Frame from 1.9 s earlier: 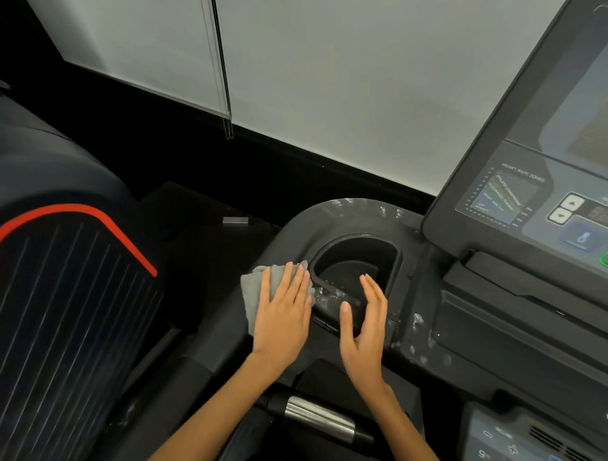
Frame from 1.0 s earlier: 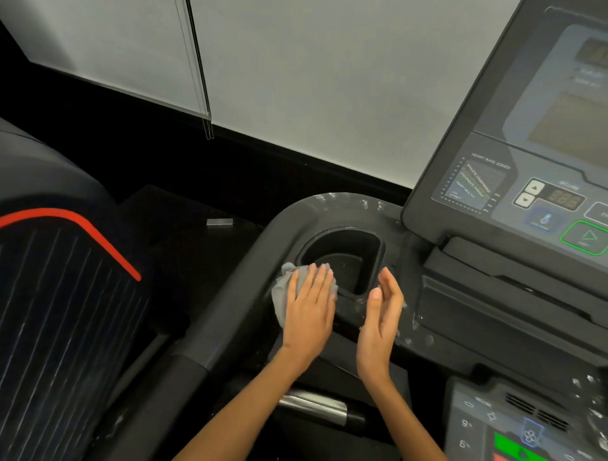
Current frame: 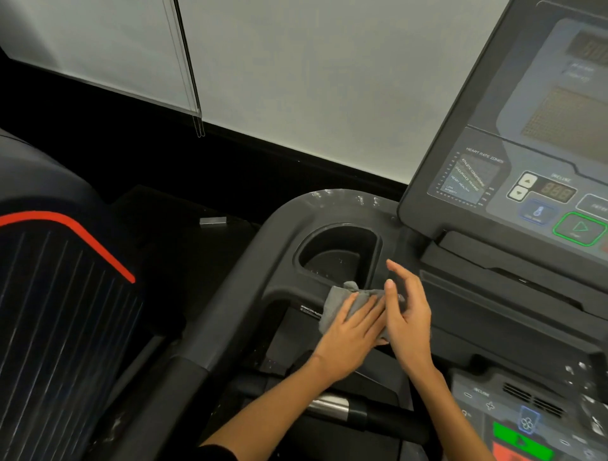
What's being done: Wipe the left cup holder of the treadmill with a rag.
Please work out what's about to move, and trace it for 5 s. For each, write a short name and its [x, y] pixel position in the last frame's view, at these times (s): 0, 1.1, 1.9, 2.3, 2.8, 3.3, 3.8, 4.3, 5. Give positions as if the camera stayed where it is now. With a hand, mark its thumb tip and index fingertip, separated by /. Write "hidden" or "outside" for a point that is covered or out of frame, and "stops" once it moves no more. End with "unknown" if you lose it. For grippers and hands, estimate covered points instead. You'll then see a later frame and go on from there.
gray cleaning rag: [351, 310] [383, 310] [399, 320] [396, 289] [350, 306] [371, 305] [389, 288] [374, 230] [341, 257]
left hand: [377, 338]/[384, 306] [285, 267]/[285, 238] [286, 264]/[285, 236] [288, 266]/[287, 236] [290, 265]/[287, 235] [285, 262]/[285, 233] [276, 265]/[275, 236] [289, 235]/[286, 208] [291, 232]/[288, 206]
right hand: [389, 283]/[387, 263] [373, 347]/[367, 318] [377, 347]/[374, 312] [374, 293]/[391, 267] [330, 326]/[332, 298] [351, 324]/[350, 309] [376, 305]/[380, 294] [360, 223]/[369, 220] [345, 265]/[338, 251]

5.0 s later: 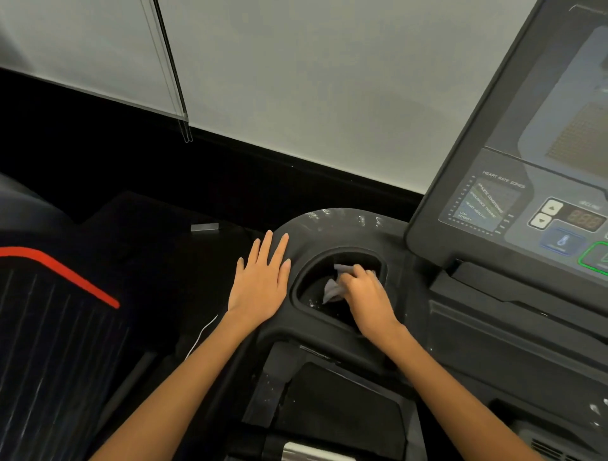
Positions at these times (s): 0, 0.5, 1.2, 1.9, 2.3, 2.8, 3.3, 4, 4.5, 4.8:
gray cleaning rag: [342, 285] [317, 288] [311, 292] [320, 312] [334, 303] [401, 299] [377, 295] [317, 303] [361, 230] [368, 216]
left hand: [287, 262]/[283, 233] [288, 262]/[282, 233] [288, 263]/[283, 233] [287, 263]/[283, 233] [287, 263]/[282, 233] [289, 262]/[284, 232] [288, 263]/[283, 233] [283, 264]/[274, 234] [290, 252]/[282, 224] [290, 240]/[281, 213]
right hand: [347, 294]/[338, 278] [306, 303]/[304, 304] [310, 300]/[296, 297] [305, 314]/[307, 298] [327, 312]/[336, 329] [426, 265]/[419, 278] [366, 318]/[360, 309] [317, 312]/[310, 299] [336, 242]/[353, 218] [351, 221]/[355, 207]

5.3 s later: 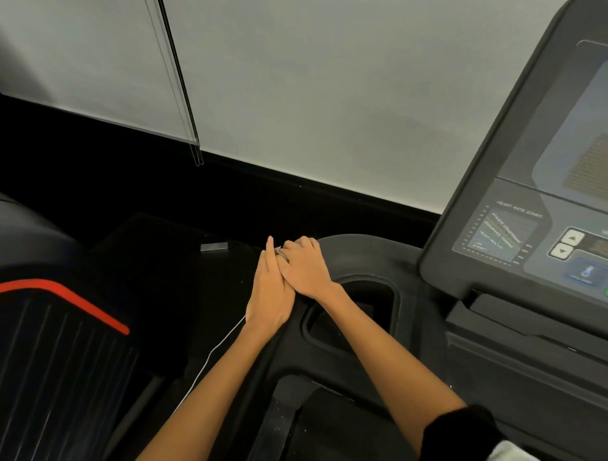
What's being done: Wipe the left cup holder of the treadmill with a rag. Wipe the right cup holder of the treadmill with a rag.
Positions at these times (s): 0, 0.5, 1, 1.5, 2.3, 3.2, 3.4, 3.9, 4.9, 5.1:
gray cleaning rag: [285, 252] [354, 237] [290, 266] [284, 255] [289, 273] [262, 350] [255, 405] outside [399, 444] [438, 408]
left hand: [279, 270]/[265, 244] [284, 265]/[277, 239] [267, 294]/[255, 276] [220, 395]/[194, 352] [167, 411]/[178, 378] [177, 419]/[179, 388] [184, 423]/[192, 391] [224, 445]/[218, 393] [378, 452]/[385, 435] [425, 411]/[422, 397]
right hand: [279, 251]/[278, 265] [348, 243]/[354, 232] [281, 280]/[272, 262] [282, 256]/[289, 258] [287, 286]/[283, 260] [256, 375]/[249, 337] [234, 429]/[248, 381] outside [397, 459]/[405, 438] [454, 437]/[461, 403]

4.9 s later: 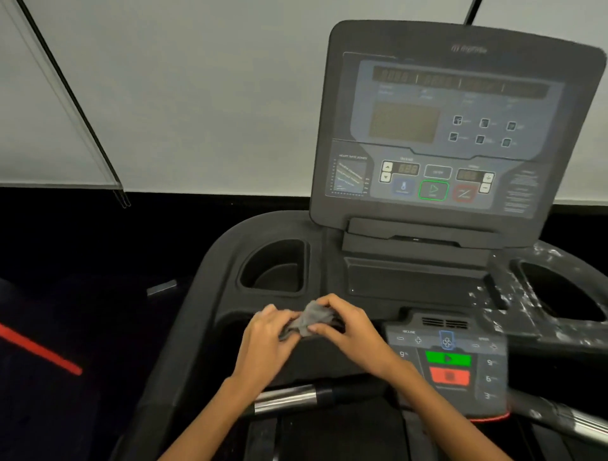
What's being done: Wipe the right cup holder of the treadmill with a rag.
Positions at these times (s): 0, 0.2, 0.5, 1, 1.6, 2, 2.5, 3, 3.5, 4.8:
gray cleaning rag: [310, 320] [332, 292] [328, 283] [356, 286] [369, 292] [396, 287] [459, 299] [489, 302] [471, 304] [506, 311]
left hand: [300, 334]/[301, 319] [326, 298]/[320, 287] [335, 298]/[330, 268] [367, 295]/[362, 279] [382, 301]/[375, 291] [411, 293]/[403, 273] [497, 308]/[466, 299] [544, 321]/[502, 295] [496, 318]/[492, 291] [545, 330]/[555, 301]
right hand: [308, 327]/[311, 313] [345, 305]/[346, 284] [398, 307]/[402, 292] [405, 315]/[403, 306] [444, 319]/[425, 306] [467, 324]/[445, 305] [575, 340]/[563, 315] [541, 333]/[550, 313] [531, 345]/[535, 321] [554, 332]/[551, 304]

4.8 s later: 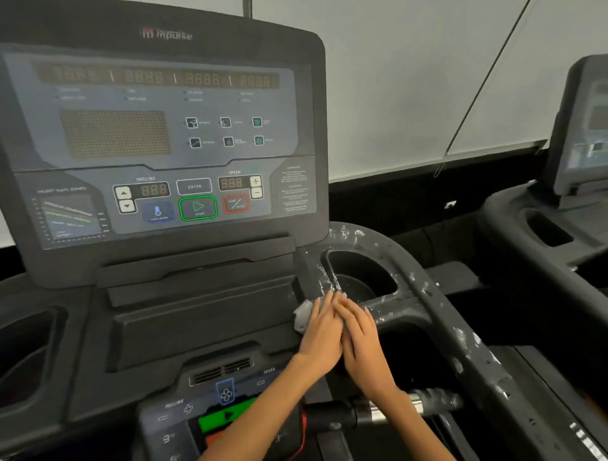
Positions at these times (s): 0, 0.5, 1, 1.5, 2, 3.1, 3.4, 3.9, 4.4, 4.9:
gray cleaning rag: [308, 316] [328, 328] [311, 294] [307, 316] [300, 283] [351, 311] [327, 276] [338, 298] [328, 246] [336, 285]
left hand: [341, 324]/[346, 291] [292, 320]/[283, 291] [286, 317]/[272, 298] [269, 312]/[260, 293] [262, 319]/[252, 284] [264, 317]/[256, 283] [283, 305]/[272, 282] [306, 301]/[289, 282] stops
right hand: [343, 327]/[337, 299] [300, 339]/[298, 308] [292, 309]/[291, 293] [297, 309]/[295, 308] [285, 300]/[280, 287] [340, 320]/[333, 295] [327, 285]/[319, 264] [342, 305]/[334, 295] [309, 256]/[304, 247] [330, 300]/[320, 289]

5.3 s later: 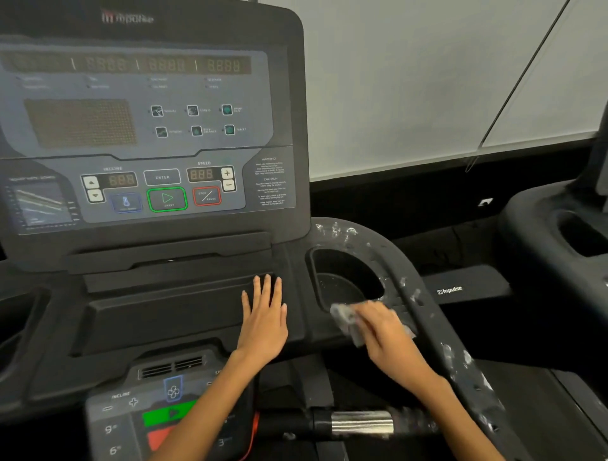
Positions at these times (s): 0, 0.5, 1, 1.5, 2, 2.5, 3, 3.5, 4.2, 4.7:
gray cleaning rag: [361, 322] [340, 312] [407, 293] [344, 301] [299, 251] [361, 241] [320, 213] [377, 243] [391, 257] [411, 285]
left hand: [282, 301]/[274, 274] [297, 301]/[292, 273] [310, 299]/[305, 273] [300, 293]/[298, 265] [302, 281]/[297, 257] [321, 273]/[312, 270] [323, 267]/[312, 248] [330, 278]/[321, 259] [340, 276]/[332, 259] [327, 291]/[327, 272]
right hand: [359, 319]/[346, 312] [324, 328]/[317, 309] [392, 302]/[389, 290] [325, 306]/[319, 292] [311, 253]/[291, 246] [368, 249]/[346, 244] [324, 230]/[304, 221] [385, 253]/[369, 239] [377, 270]/[370, 254] [408, 286]/[403, 277]

